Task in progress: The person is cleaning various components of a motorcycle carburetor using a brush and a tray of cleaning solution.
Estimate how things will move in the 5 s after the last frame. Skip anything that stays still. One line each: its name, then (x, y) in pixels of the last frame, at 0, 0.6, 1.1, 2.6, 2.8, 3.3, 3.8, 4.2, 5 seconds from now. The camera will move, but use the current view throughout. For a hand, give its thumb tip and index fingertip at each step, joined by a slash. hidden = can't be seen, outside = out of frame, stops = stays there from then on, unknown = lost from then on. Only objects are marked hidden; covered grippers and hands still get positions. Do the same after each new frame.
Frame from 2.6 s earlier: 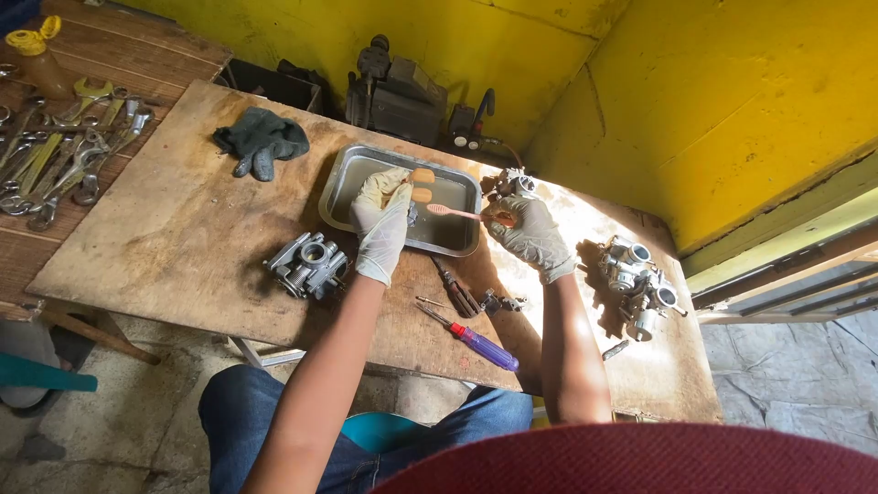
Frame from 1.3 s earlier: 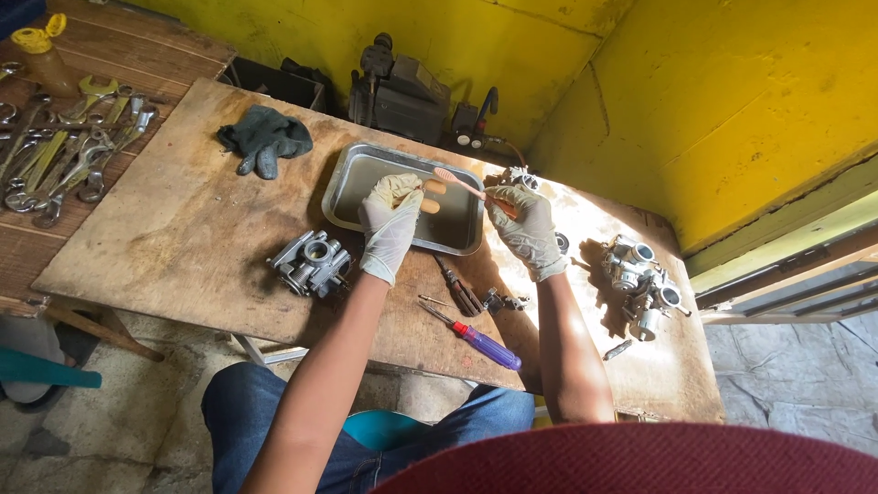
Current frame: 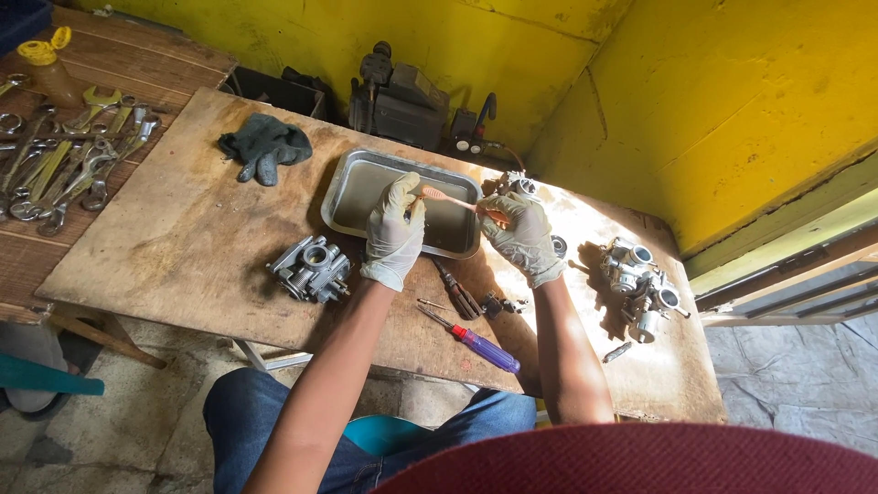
pink toothbrush: (462, 204) (467, 197) (473, 195) (458, 214) (467, 206) (482, 181) (475, 186) stops
orange carburetor float: (416, 200) (424, 196) (423, 194) (427, 191) (424, 187) (427, 186) (448, 193) (451, 196) (454, 206)
left hand: (416, 201)/(415, 177) (419, 200)/(420, 178) (421, 192)/(400, 170) (425, 193)/(405, 172) (416, 188)/(398, 172) (428, 183)/(409, 171) (456, 202)/(436, 179) (455, 210)/(445, 186) (449, 202)/(444, 197)
right hand: (479, 217)/(479, 205) (484, 213)/(479, 200) (483, 206)/(483, 197) (471, 223)/(472, 209) (484, 217)/(484, 206) (474, 207)/(473, 199) (450, 206)/(454, 202) (463, 205)/(464, 199) (464, 205)/(464, 198)

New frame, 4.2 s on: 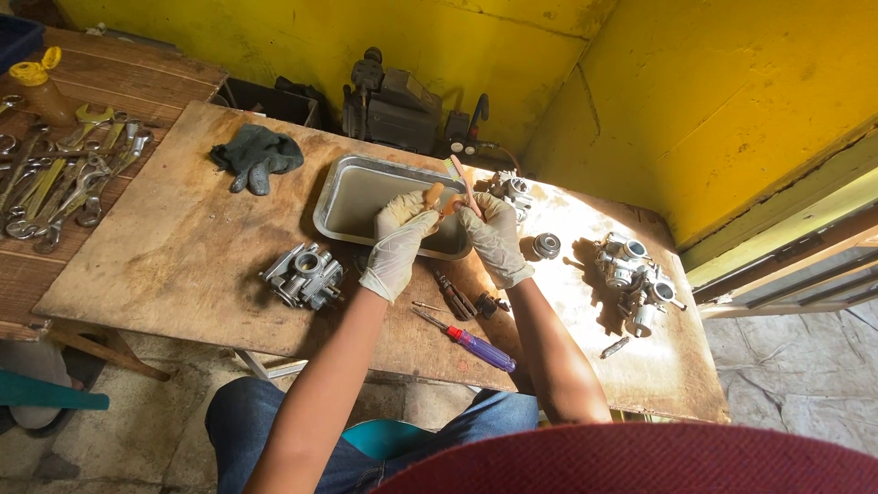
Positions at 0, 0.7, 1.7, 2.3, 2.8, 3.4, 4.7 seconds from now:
pink toothbrush: (468, 188) (468, 190) (458, 212) (448, 219) (457, 229) (465, 230) (440, 221)
orange carburetor float: (440, 199) (444, 209) (423, 196) (407, 190) (434, 205) (505, 222) hidden
left hand: (445, 213)/(434, 190) (439, 205)/(435, 200) (413, 188)/(417, 193) (397, 178)/(399, 181) (436, 195)/(434, 194) (429, 193)/(431, 190) (385, 187)/(381, 178)
right hand: (453, 208)/(454, 201) (453, 208)/(454, 201) (468, 216)/(471, 223) (471, 221)/(473, 217) (443, 219)/(439, 194) (488, 238)/(497, 216) (446, 230)/(449, 220)

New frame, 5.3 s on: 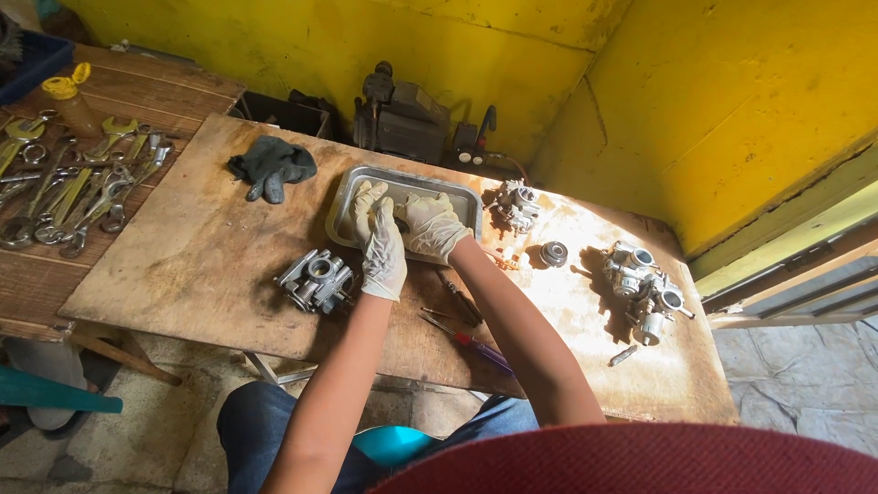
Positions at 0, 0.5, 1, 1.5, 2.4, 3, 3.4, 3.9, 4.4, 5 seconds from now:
pink toothbrush: hidden hidden hidden hidden (453, 223) (458, 225) (460, 216) (460, 222) (470, 210) (471, 218)
metal carburetor float bowl: (407, 220) (404, 216) (433, 214) (433, 206) (407, 204) (400, 205) (402, 207) (412, 215) stops
left hand: (392, 191)/(383, 187) (385, 191)/(378, 186) (395, 200)/(397, 185) (446, 212)/(431, 184) (389, 192)/(404, 189) (382, 194)/(399, 188) (380, 197)/(395, 191) (393, 197)/(421, 196) (400, 200)/(416, 201) (403, 200)/(414, 206)
right hand: (399, 233)/(410, 213) (411, 226)/(407, 208) (428, 219)/(435, 197) (426, 210)/(434, 195) (475, 225)/(471, 226) (475, 231)/(463, 221) (479, 226)/(468, 215) (477, 227)/(466, 220) (489, 219)/(478, 210) (493, 226)/(481, 216)

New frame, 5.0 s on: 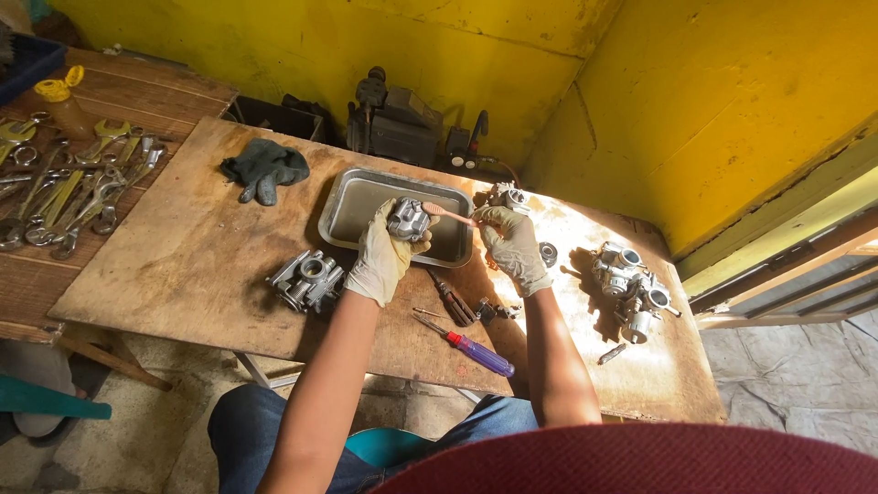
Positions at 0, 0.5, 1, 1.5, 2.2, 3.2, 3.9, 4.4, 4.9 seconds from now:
pink toothbrush: (461, 218) (463, 217) (458, 216) (448, 228) (447, 220) (448, 229) (455, 212) (447, 225) (429, 227)
metal carburetor float bowl: (407, 220) (411, 222) (414, 223) (416, 224) (405, 216) (390, 210) (414, 223) (418, 228) (399, 211)
left hand: (395, 201)/(405, 206) (401, 200)/(411, 209) (402, 198)/(417, 210) (406, 186)/(413, 212) (411, 188)/(386, 195) (361, 192)/(394, 192) (388, 198)/(403, 213) (403, 193)/(422, 211) (378, 190)/(399, 190)
right hand: (482, 226)/(471, 216) (483, 225)/(472, 215) (480, 225)/(470, 216) (472, 230)/(462, 228) (476, 229)/(463, 223) (474, 232)/(463, 229) (480, 221)/(465, 212) (483, 230)/(468, 226) (461, 237)/(449, 230)

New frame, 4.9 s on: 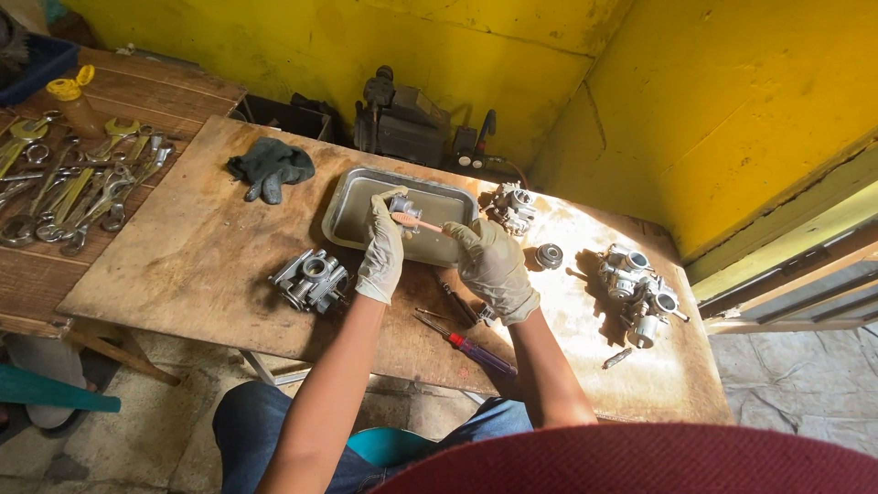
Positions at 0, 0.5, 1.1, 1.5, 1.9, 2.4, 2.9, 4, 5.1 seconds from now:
pink toothbrush: (432, 228) (437, 230) (441, 221) (439, 228) (444, 241) (439, 232) (448, 231) (441, 294) (435, 287)
left hand: (381, 191)/(403, 190) (391, 208)/(408, 231) (394, 194)/(413, 190) (382, 189)/(413, 198) (357, 197)/(389, 203) (365, 197)/(402, 188) (371, 195)/(408, 186) (374, 195)/(406, 184) (427, 223)/(396, 188)
right hand: (464, 239)/(452, 231) (472, 243)/(454, 227) (477, 232)/(460, 219) (475, 239)/(456, 226) (473, 245)/(461, 236) (461, 234)/(452, 228) (474, 234)/(465, 228) (456, 285)/(451, 274) (408, 226)/(405, 212)

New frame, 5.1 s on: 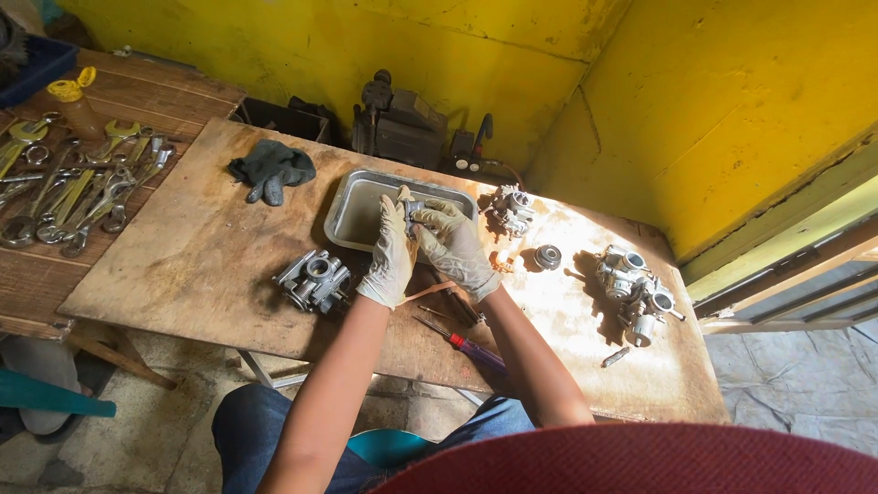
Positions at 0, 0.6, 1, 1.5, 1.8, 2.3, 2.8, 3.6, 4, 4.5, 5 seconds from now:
metal carburetor float bowl: (412, 214) (426, 218) (425, 217) (414, 218) (421, 222) (418, 230) (418, 230) (436, 216) (411, 224) stops
left hand: (429, 224)/(398, 190) (433, 237)/(422, 200) (418, 212)/(421, 191) (404, 224)/(419, 198) (408, 218)/(414, 192) (410, 219)/(411, 192) (409, 214)/(404, 191) (418, 212)/(418, 188) (407, 217)/(406, 190) (402, 218)/(408, 192) (391, 218)/(397, 212)
right hand: (412, 227)/(408, 213) (415, 218)/(412, 213) (420, 216)/(423, 216) (422, 238)/(422, 230) (428, 229)/(431, 223) (430, 237)/(432, 234) (434, 234)/(430, 237) (442, 221)/(446, 228) (443, 231)/(435, 224) (421, 230)/(420, 216) (413, 238)/(420, 203)

